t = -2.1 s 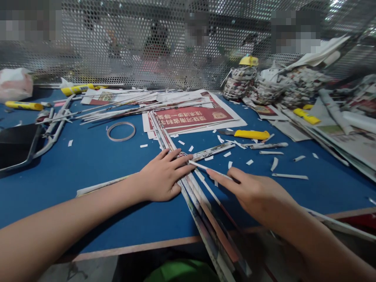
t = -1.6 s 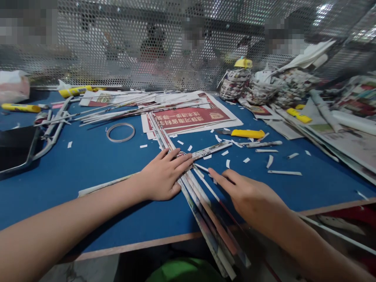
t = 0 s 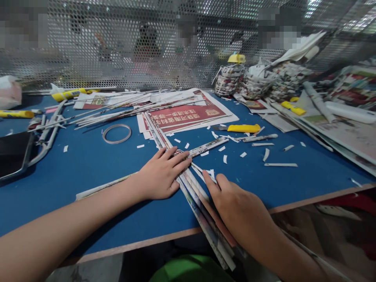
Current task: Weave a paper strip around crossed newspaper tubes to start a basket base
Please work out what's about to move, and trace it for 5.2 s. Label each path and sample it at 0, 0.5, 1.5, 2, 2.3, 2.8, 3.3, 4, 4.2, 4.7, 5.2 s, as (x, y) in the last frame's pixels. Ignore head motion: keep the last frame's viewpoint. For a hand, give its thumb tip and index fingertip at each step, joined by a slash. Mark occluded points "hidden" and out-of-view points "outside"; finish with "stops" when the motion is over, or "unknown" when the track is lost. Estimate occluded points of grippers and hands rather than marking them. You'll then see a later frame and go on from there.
long white paper weaving strip: (270, 220) (269, 225) (322, 184) (318, 133) (312, 147) (306, 188) (312, 186) (309, 161) (307, 194) (314, 224) (321, 239)
left hand: (180, 180)/(193, 160) (181, 180)/(195, 163) (193, 168)/(192, 170) (191, 163)/(195, 166) (194, 163)/(194, 165) (191, 163)/(190, 165) (191, 164)/(189, 167) (192, 164)/(190, 166) (191, 165)/(191, 167) (193, 173)/(197, 158) (187, 170)/(198, 157)
right hand: (222, 193)/(204, 173) (217, 198)/(203, 181) (268, 179)/(229, 166) (258, 150)/(238, 149) (266, 157)/(241, 153) (271, 184)/(244, 172) (232, 169)/(218, 162) (209, 162)/(206, 167) (213, 168)/(207, 169) (219, 179)/(204, 172) (223, 209)/(205, 180)

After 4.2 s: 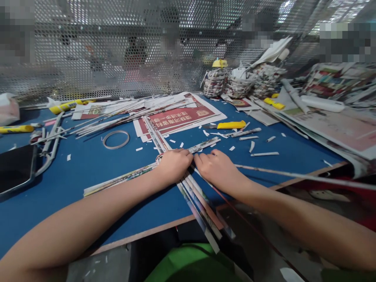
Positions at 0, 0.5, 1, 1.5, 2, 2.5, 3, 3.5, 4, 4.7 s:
crossed newspaper tube basket base: (177, 165) (177, 165) (177, 166) (169, 165) (170, 160) (186, 143) (182, 143) (183, 137) (179, 136) (171, 130)
long white paper weaving strip: (279, 173) (287, 197) (293, 208) (289, 210) (265, 197) (306, 140) (290, 103) (274, 93) (263, 99) (203, 97)
left hand: (186, 161)/(186, 163) (189, 167)/(191, 155) (183, 165)/(192, 154) (180, 163)/(181, 152) (186, 155)/(178, 152) (198, 128)/(183, 133) (186, 126)/(175, 127) (185, 113)/(180, 116) (183, 114)/(182, 112) (175, 110)/(172, 106)
right hand: (205, 161)/(200, 163) (211, 171)/(198, 166) (217, 196)/(200, 173) (210, 182)/(198, 172) (209, 166)/(197, 157) (203, 125)/(198, 127) (189, 121)/(196, 126) (188, 114)/(193, 119) (191, 109)/(186, 117) (208, 87)/(206, 91)

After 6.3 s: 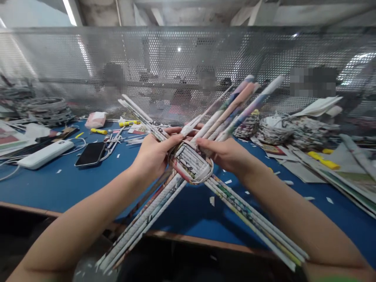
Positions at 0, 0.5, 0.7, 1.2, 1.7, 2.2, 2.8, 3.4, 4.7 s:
crossed newspaper tube basket base: (192, 163) (196, 162) (198, 164) (196, 171) (195, 173) (193, 173) (193, 178) (192, 182) (192, 182)
long white paper weaving strip: (206, 112) (221, 99) (219, 94) (211, 104) (208, 112) (210, 111) (203, 115) (197, 121) (201, 131)
left hand: (186, 136)/(184, 128) (188, 146)/(188, 144) (186, 151)/(186, 148) (189, 167)/(188, 163) (186, 170)/(186, 169) (183, 178)/(180, 185) (184, 169)/(186, 169) (181, 172)/(181, 172) (182, 170)/(183, 170)
right hand: (193, 139)/(183, 128) (194, 145)/(187, 136) (192, 142)/(188, 137) (188, 148)/(189, 146) (187, 154)/(187, 148) (184, 156)/(188, 151) (183, 157)/(185, 151) (183, 162)/(185, 160) (187, 159)/(189, 156)

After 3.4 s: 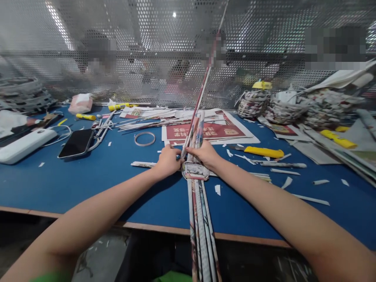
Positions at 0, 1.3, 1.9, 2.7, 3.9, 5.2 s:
long white paper weaving strip: (201, 98) (206, 110) (206, 111) (207, 112) (211, 129) (211, 92)
left hand: (182, 160)/(182, 160) (183, 157)/(184, 158) (184, 157)/(187, 155) (190, 155)/(185, 162) (185, 155)/(186, 157) (184, 156)/(182, 158)
right hand: (185, 149)/(187, 145) (189, 145)/(191, 142) (191, 143)/(193, 139) (190, 144)/(192, 141) (192, 151)/(193, 153) (196, 145)/(189, 143)

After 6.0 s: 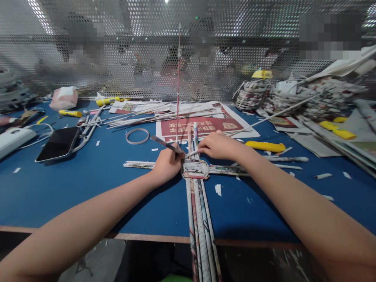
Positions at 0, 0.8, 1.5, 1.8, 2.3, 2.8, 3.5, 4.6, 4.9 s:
long white paper weaving strip: (264, 120) (261, 116) (258, 113) (260, 113) (263, 112) (261, 105) (236, 108) (285, 149) (277, 142)
left hand: (180, 154)/(182, 156) (182, 169)/(181, 161) (179, 167)/(181, 170) (186, 175)/(187, 158) (183, 158)/(180, 162) (189, 151)/(184, 151) (188, 151)/(188, 147) (183, 148)/(186, 147) (188, 154)/(189, 147)
right hand: (199, 149)/(200, 153) (193, 150)/(201, 152) (188, 150)/(200, 150) (188, 150)/(200, 150) (191, 149)/(199, 151) (199, 145)/(197, 150) (203, 138)/(198, 143) (210, 155)/(214, 159) (205, 154)/(210, 158)

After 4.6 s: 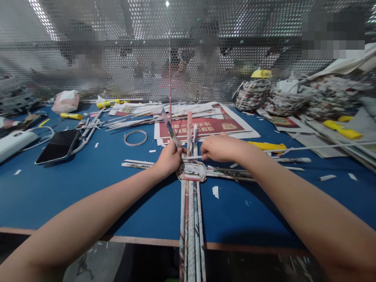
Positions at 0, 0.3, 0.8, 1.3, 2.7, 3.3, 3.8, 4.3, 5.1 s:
long white paper weaving strip: (282, 150) (274, 143) (274, 131) (269, 134) (276, 149) (269, 135) (228, 106) (225, 105) (208, 92)
left hand: (180, 149)/(182, 148) (184, 156)/(185, 148) (179, 171)/(186, 154) (177, 173)/(176, 161) (189, 155)/(189, 136) (192, 157)/(194, 151) (190, 153)/(193, 152) (189, 148)/(191, 147) (191, 155)/(192, 151)
right hand: (207, 156)/(210, 160) (202, 155)/(207, 159) (193, 153)/(203, 153) (192, 154)/(204, 155) (193, 157)/(199, 156) (202, 151)/(203, 156) (204, 142)/(198, 148) (200, 144)/(198, 148) (196, 147)/(197, 146)

